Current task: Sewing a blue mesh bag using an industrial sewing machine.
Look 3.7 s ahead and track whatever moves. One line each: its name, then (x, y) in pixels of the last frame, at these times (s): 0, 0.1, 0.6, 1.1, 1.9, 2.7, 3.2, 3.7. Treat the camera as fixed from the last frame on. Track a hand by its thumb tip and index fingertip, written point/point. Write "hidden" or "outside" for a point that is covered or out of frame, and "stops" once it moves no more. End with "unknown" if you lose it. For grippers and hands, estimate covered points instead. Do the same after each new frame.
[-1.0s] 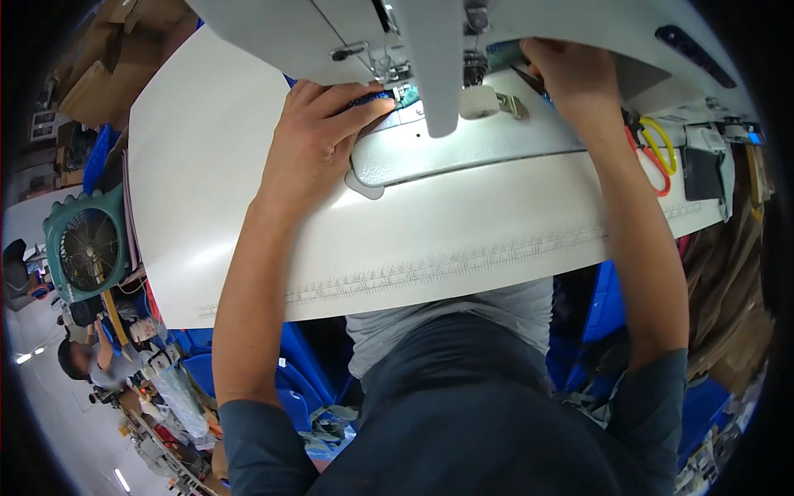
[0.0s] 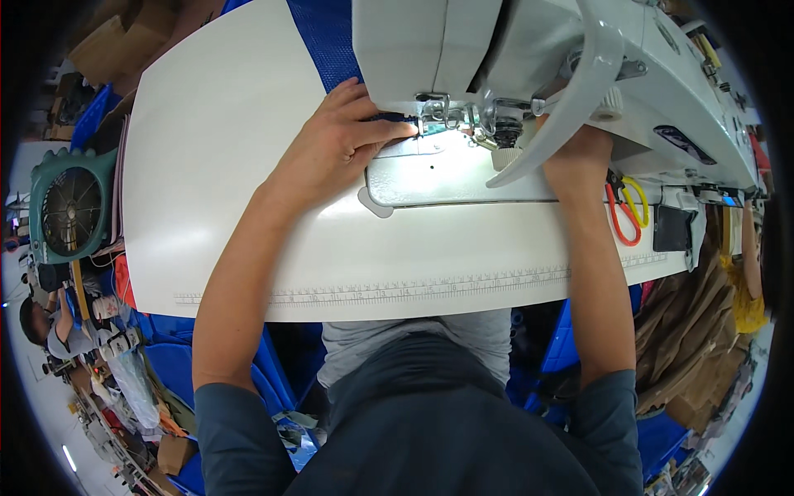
blue mesh bag with green trim: (328, 43) (328, 41) (327, 37) (333, 38) (332, 50) (273, 35) (278, 31) (220, 109)
left hand: (385, 144)/(407, 132) (385, 142)/(408, 131) (384, 136)/(407, 125) (382, 133)/(408, 121) (384, 126)/(392, 113) (368, 120)/(359, 110) (367, 103)/(365, 99) (267, 215)/(255, 175)
right hand: (541, 109)/(545, 111) (538, 112)/(538, 113) (531, 124)/(531, 116) (550, 132)/(542, 115) (502, 109)/(507, 100) (520, 102)/(521, 86) (554, 134)/(550, 115) (453, 220)/(441, 201)

